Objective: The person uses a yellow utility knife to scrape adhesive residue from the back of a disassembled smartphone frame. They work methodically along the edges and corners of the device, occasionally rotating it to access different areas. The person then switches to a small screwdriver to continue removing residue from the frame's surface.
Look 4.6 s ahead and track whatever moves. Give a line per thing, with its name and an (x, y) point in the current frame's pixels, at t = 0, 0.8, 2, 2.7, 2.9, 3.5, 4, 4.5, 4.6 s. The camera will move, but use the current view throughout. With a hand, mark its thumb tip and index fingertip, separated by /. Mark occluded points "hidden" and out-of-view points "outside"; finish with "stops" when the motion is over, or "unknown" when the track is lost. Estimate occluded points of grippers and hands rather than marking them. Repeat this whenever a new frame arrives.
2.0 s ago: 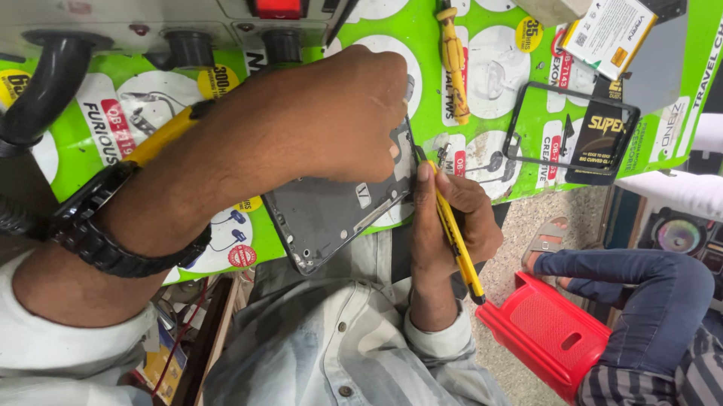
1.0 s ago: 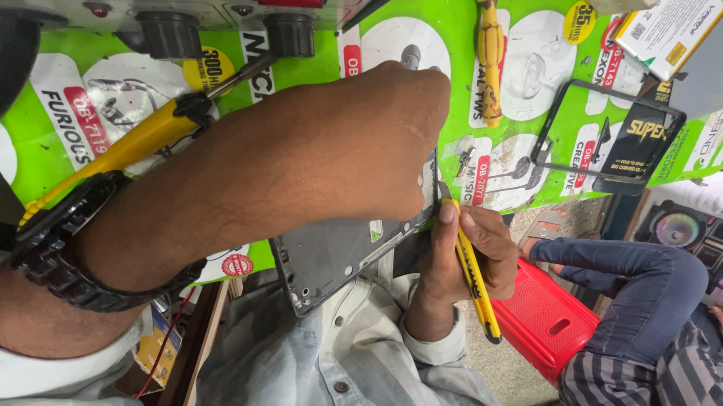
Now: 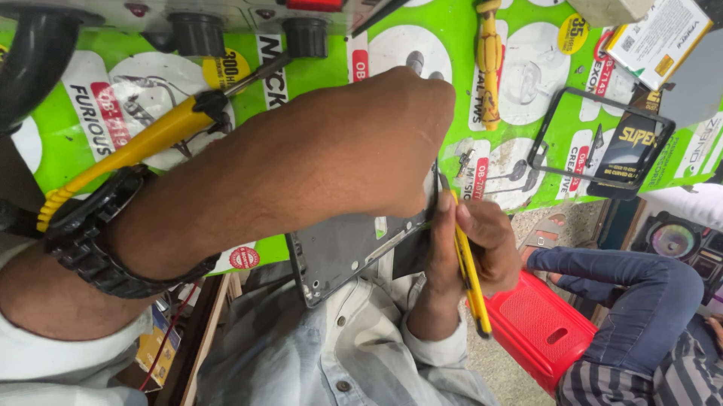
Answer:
dark grey smartphone frame: (361, 226) (360, 219) (392, 129) (389, 113) (390, 111) (401, 112) stops
yellow utility knife: (468, 262) (465, 257) (527, 136) (522, 141) (523, 133) (549, 141) (554, 138) (533, 142) (533, 142)
left hand: (407, 178)/(406, 137) (402, 168)/(402, 129) (430, 155)/(444, 42) (412, 163)/(430, 45) (417, 160)/(452, 22) (418, 162)/(437, 32) (419, 160)/(454, 14) (428, 165)/(460, 7) (429, 165)/(464, 6)
right hand: (449, 197)/(460, 213) (444, 192)/(455, 209) (479, 82)/(500, 84) (485, 79)/(508, 95) (486, 71)/(508, 83) (500, 72)/(516, 90) (502, 72)/(517, 90) (491, 75)/(507, 86) (491, 76)/(507, 87)

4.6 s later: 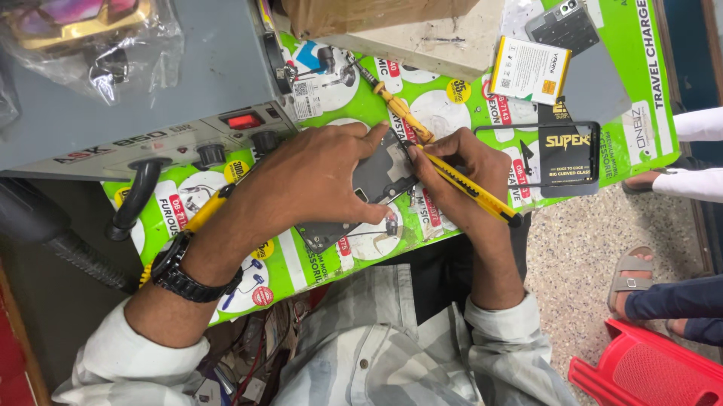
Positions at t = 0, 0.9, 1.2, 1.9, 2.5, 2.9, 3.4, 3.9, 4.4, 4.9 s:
dark grey smartphone frame: (356, 191) (359, 190) (357, 191) (358, 192) (359, 192) (360, 191) (363, 190) (364, 191) (398, 148) (372, 138)
yellow utility knife: (465, 184) (486, 190) (494, 188) (500, 185) (491, 190) (501, 192) (502, 188) (515, 188) (521, 188) (520, 185)
left hand: (380, 217)/(376, 122) (381, 216)/(369, 136) (380, 217)/(372, 125) (384, 217)/(367, 151) (382, 216)/(364, 156) (387, 214)/(373, 128) (388, 214)/(376, 127) (387, 215)/(374, 129) (425, 161)/(391, 70) (367, 113)/(336, 69)
right hand: (414, 152)/(431, 155) (427, 159)/(446, 170) (430, 158)/(449, 171) (429, 155)/(445, 162) (426, 160)/(443, 166) (435, 163)/(454, 175) (433, 160)/(453, 171) (443, 165)/(462, 175) (478, 142)/(497, 148) (475, 140)/(495, 139)

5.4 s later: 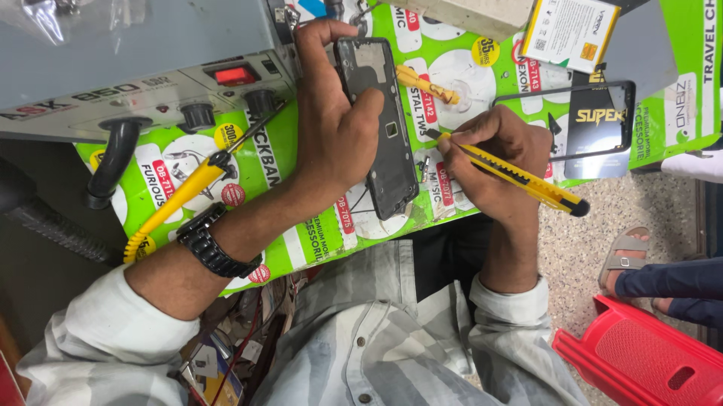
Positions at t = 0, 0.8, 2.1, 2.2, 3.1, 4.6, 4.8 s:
dark grey smartphone frame: (378, 127) (387, 114) (381, 176) (381, 177) (391, 126) (382, 128) (381, 128)
yellow utility knife: (514, 173) (525, 170) (521, 159) (520, 160) (537, 144) (515, 153) (503, 157)
left hand: (363, 91)/(345, 37) (376, 95)/(358, 15) (359, 225)/(406, 89) (357, 231)/(414, 95) (366, 141)/(382, 135) (359, 144)/(367, 142) (364, 139)/(363, 142)
right hand: (444, 143)/(463, 143) (468, 124)/(489, 128) (476, 126)/(495, 123) (475, 127)/(493, 124) (484, 113)/(506, 125) (456, 124)/(479, 142) (448, 125)/(471, 140)

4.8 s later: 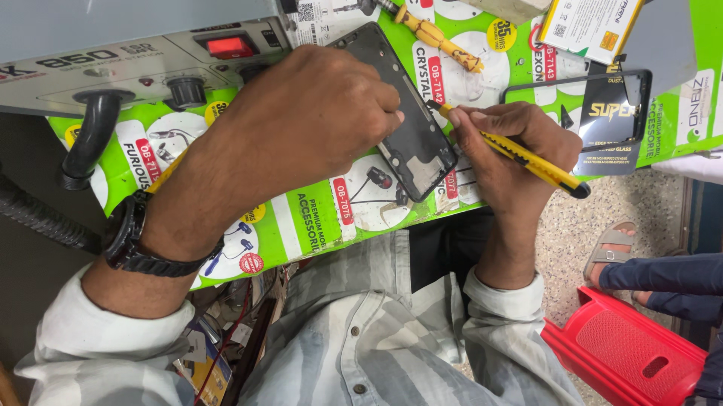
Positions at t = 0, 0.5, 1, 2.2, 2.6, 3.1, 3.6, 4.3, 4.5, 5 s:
dark grey smartphone frame: (386, 113) (381, 115) (380, 117) (402, 149) (397, 145) (397, 140) (387, 137) stops
yellow utility knife: (514, 151) (521, 166) (527, 145) (451, 155) (425, 156) (422, 151) (428, 156) stops
left hand: (366, 123)/(366, 127) (353, 125)/(354, 130) (348, 158)/(361, 147) (417, 232)/(430, 172) (409, 230)/(409, 172) (400, 207)/(397, 162) (364, 210)/(394, 163) (338, 180)/(376, 128) (333, 182)/(374, 124) (329, 184)/(368, 126)
right hand: (457, 112)/(481, 130) (465, 118)/(493, 145) (480, 106)/(502, 116) (419, 116)/(439, 124) (402, 121)/(425, 132) (398, 120)/(418, 129) (403, 119)/(428, 131) stops

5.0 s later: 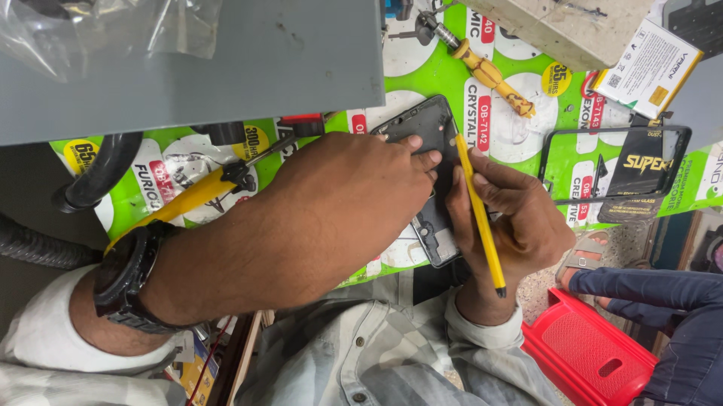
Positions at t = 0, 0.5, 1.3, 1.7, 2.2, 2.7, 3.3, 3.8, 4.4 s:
dark grey smartphone frame: (430, 180) (430, 182) (431, 183) (432, 181) (433, 179) (436, 188) (457, 192) (414, 180) (399, 182)
yellow utility knife: (479, 213) (489, 202) (496, 208) (499, 196) (498, 213) (541, 207) (643, 232) (588, 197) (549, 205)
left hand: (362, 223)/(414, 165) (381, 220)/(416, 171) (372, 228)/(395, 195) (384, 222)/(394, 201) (388, 215)/(391, 203) (409, 208)/(402, 209) (437, 240)/(490, 178) (446, 195)/(452, 65) (443, 202)/(423, 70)
right hand: (459, 169)/(481, 186) (464, 156)/(484, 182) (469, 163)/(489, 190) (467, 150)/(496, 176) (470, 157)/(494, 197) (519, 159)/(548, 167) (692, 241)/(673, 208) (565, 158)/(585, 159) (506, 161)/(521, 167)

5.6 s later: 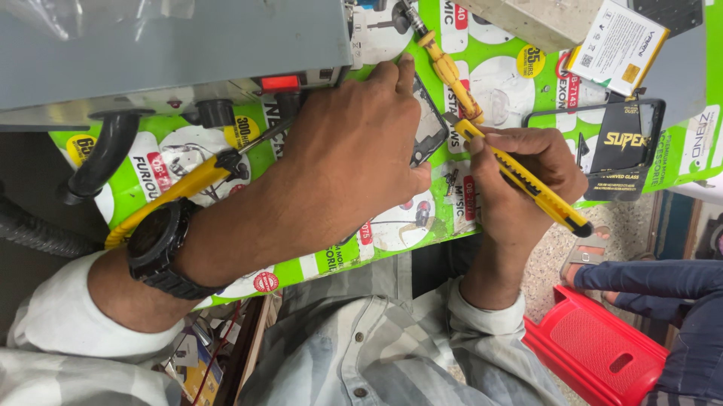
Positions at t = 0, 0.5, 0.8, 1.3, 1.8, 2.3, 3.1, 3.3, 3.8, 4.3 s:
yellow utility knife: (521, 176) (513, 180) (516, 175) (515, 180) (514, 187) (515, 185) (630, 188) (591, 72) (555, 54) (555, 54)
small yellow screwdriver: (446, 69) (446, 69) (446, 69) (446, 69) (446, 69) (446, 69) (446, 69) (446, 69) (450, 64) (615, 138)
left hand: (418, 177)/(391, 76) (420, 177)/(396, 60) (418, 176)/(393, 55) (419, 176)/(395, 57) (421, 177)/(390, 67) (415, 175)/(386, 68) (412, 172)/(384, 66) (412, 174)/(385, 66) (408, 176)/(390, 53) (402, 191)/(391, 76)
right hand: (479, 139)/(498, 139) (471, 149)/(486, 147) (472, 146)/(486, 142) (469, 148)/(485, 145) (476, 148)/(487, 159) (474, 151)/(487, 155) (589, 137)/(568, 158) (568, 75)/(566, 88) (475, 113)/(496, 99) (637, 132)/(673, 106)

